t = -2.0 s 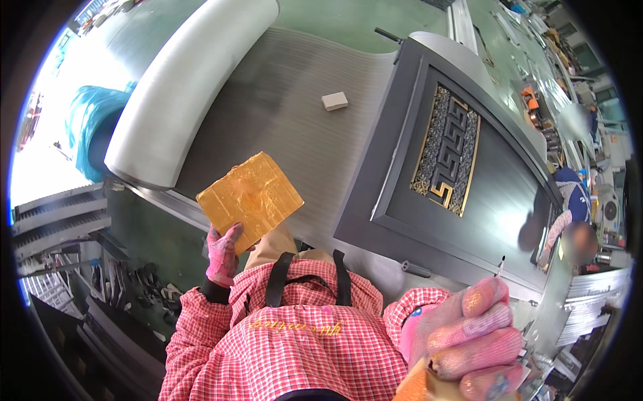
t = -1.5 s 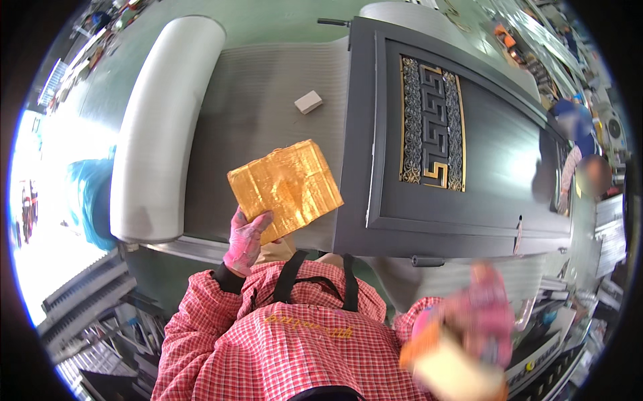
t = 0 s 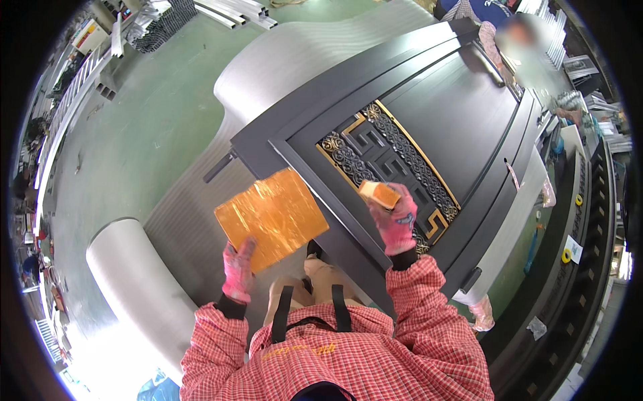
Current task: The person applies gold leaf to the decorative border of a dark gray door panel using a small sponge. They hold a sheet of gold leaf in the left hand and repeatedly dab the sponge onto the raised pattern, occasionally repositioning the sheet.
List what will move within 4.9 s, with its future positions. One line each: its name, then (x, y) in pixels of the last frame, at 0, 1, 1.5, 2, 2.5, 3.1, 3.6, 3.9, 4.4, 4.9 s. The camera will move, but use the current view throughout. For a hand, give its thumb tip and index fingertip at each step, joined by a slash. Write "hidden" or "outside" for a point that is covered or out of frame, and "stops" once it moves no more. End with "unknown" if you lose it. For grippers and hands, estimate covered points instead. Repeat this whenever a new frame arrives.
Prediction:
gold-coated cardboard sheet: (271, 219) (300, 107) stops
small gold-stained sponge: (379, 194) (369, 137) (371, 134) (384, 122) (375, 133) (366, 138) (366, 149) (362, 147) (373, 156) (381, 161)
left hand: (251, 239)/(249, 229) (273, 107)/(280, 116) stops
right hand: (370, 202)/(381, 189) (370, 141)/(375, 129) (372, 137)/(377, 127) (377, 128)/(383, 120) (368, 143)/(372, 130) (365, 145)/(368, 133) (366, 154)/(369, 144) (361, 152)/(366, 143) (373, 160)/(376, 151) (382, 167)/(383, 153)

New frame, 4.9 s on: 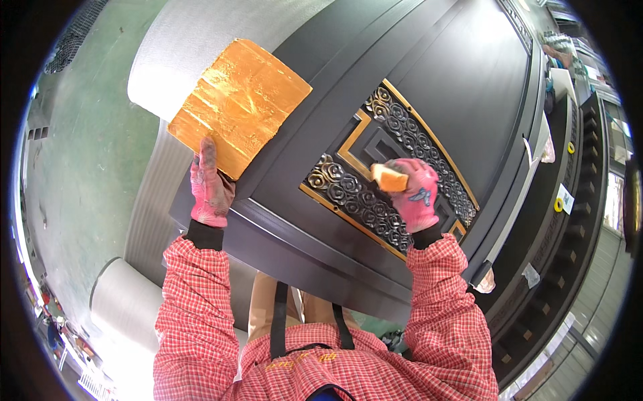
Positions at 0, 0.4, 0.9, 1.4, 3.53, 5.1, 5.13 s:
gold-coated cardboard sheet: (240, 107) (239, 109) (238, 129) (268, 133) (432, 373) (480, 257) (479, 256)
small gold-stained sponge: (389, 178) (383, 179) (436, 181) (376, 154) hidden hidden hidden
left hand: (205, 140)/(213, 130) (204, 140)/(211, 130) (204, 154)/(210, 146) (230, 156)/(233, 147) (439, 368)/(432, 363) (479, 258)/(476, 255) (479, 256)/(475, 253)
right hand: (390, 185)/(391, 167) (390, 177)/(391, 161) (423, 188)/(436, 172) (384, 157)/(387, 139) (414, 367)/(417, 357) (465, 264)/(467, 267) (465, 262)/(468, 266)

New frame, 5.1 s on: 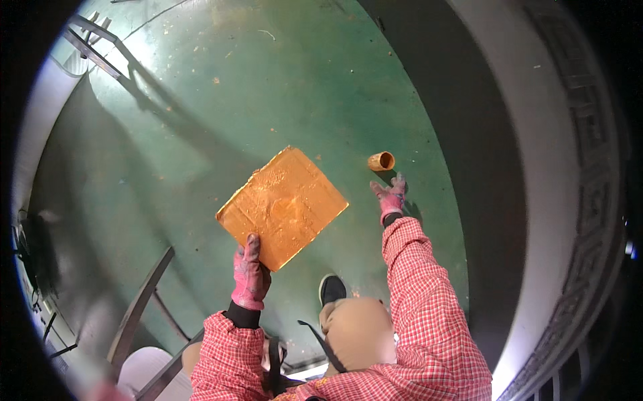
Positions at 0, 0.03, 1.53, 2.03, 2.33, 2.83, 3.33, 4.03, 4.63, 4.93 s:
gold-coated cardboard sheet: (282, 208) (285, 202) (279, 230) (277, 227) (277, 226) (274, 226) (271, 223) (286, 232) (202, 180) hidden
small gold paint cup: (381, 161) (381, 161) (293, 233) (290, 229) (301, 222) (335, 203) (381, 177) hidden hidden outside
left hand: (251, 240)/(258, 229) (255, 229)/(261, 219) (257, 247)/(268, 245) (257, 246)/(266, 240) (256, 245)/(267, 241) (248, 242)/(261, 237) (242, 245)/(251, 234) (258, 264)/(262, 255) (211, 252)/(215, 224) unknown
right hand: (375, 187)/(399, 176) (376, 179)/(401, 169) (317, 240)/(291, 206) (310, 240)/(285, 206) (313, 238)/(298, 197) (347, 216)/(335, 181) (370, 182)/(385, 167) (335, 259)/(321, 251) (278, 167)/(250, 178) (195, 44)/(184, 29)

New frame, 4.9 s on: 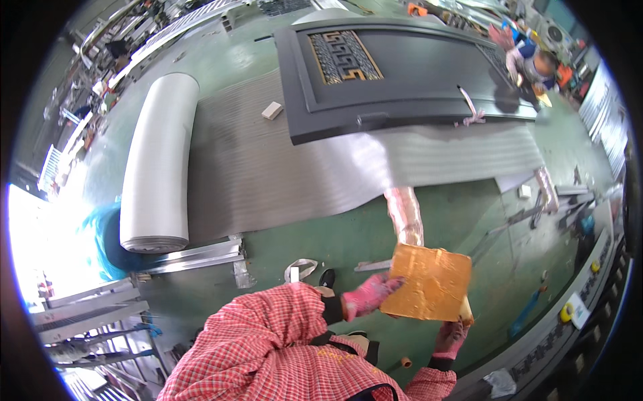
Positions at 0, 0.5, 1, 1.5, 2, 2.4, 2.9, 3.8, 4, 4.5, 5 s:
gold-coated cardboard sheet: (427, 284) (333, 195) (294, 132) (280, 106) (261, 87) (270, 80) (286, 68) (293, 65) (290, 65) (292, 61) (304, 56)
small gold-stained sponge: (466, 311) (431, 175) (358, 94) (316, 74) (286, 74) (283, 58) (298, 57) (339, 62) (355, 72) (351, 86) (354, 87)
left hand: (399, 282)/(407, 277) (309, 204)/(315, 204) (277, 141)/(282, 144) (265, 112)/(269, 114) (248, 91)/(253, 93) (258, 83)/(262, 85) (275, 70)/(279, 72) (279, 63)/(281, 67) (278, 62)/(279, 66) (282, 56)/(281, 63) (292, 51)/(293, 57)
right hand: (458, 317)/(465, 310) (433, 180)/(435, 173) (359, 95)/(363, 93) (310, 79)/(317, 69) (288, 77)/(287, 65) (280, 60)/(287, 55) (296, 59)/(299, 55) (335, 63)/(341, 61) (350, 73)/(357, 72) (348, 86)/(353, 85) (350, 88)/(356, 87)

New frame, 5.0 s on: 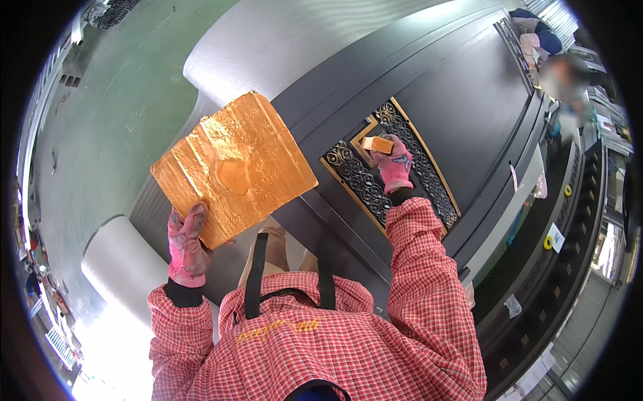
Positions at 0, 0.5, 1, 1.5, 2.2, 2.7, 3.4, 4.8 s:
gold-coated cardboard sheet: (234, 169) (239, 172) (251, 179) (255, 179) (261, 177) (261, 176) (258, 176) (301, 187)
small gold-stained sponge: (378, 145) (367, 148) (368, 146) (383, 165) (391, 155) (383, 153) (377, 148) (355, 191)
left hand: (197, 204)/(200, 187) (204, 207)/(206, 190) (216, 212)/(215, 195) (222, 212)/(222, 195) (226, 211)/(225, 195) (225, 209)/(223, 195) (220, 212)/(219, 197) (272, 215)/(273, 200)
right hand: (372, 151)/(380, 139) (363, 153)/(371, 141) (364, 149)/(373, 139) (383, 172)/(387, 156) (388, 163)/(394, 148) (384, 161)/(387, 147) (380, 153)/(381, 139) (350, 198)/(356, 173)

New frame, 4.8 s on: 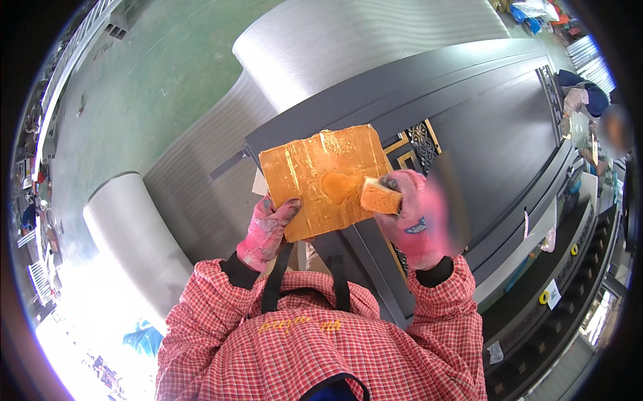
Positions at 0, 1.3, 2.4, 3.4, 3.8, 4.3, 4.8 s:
gold-coated cardboard sheet: (328, 181) (285, 168) (298, 169) (325, 174) (314, 171) (321, 172) (322, 174)
small gold-stained sponge: (381, 197) (415, 160) (425, 154) (430, 183) (420, 158) (423, 173) (432, 177)
left hand: (294, 202)/(297, 188) (248, 193)/(250, 180) (260, 191)/(262, 179) (294, 192)/(296, 181) (282, 191)/(280, 181) (288, 192)/(286, 180) (285, 195)/(286, 183)
right hand: (374, 204)/(385, 179) (411, 162)/(419, 155) (419, 159)/(429, 148) (423, 190)/(431, 174) (421, 164)/(423, 149) (426, 179)/(428, 161) (429, 183)/(436, 169)

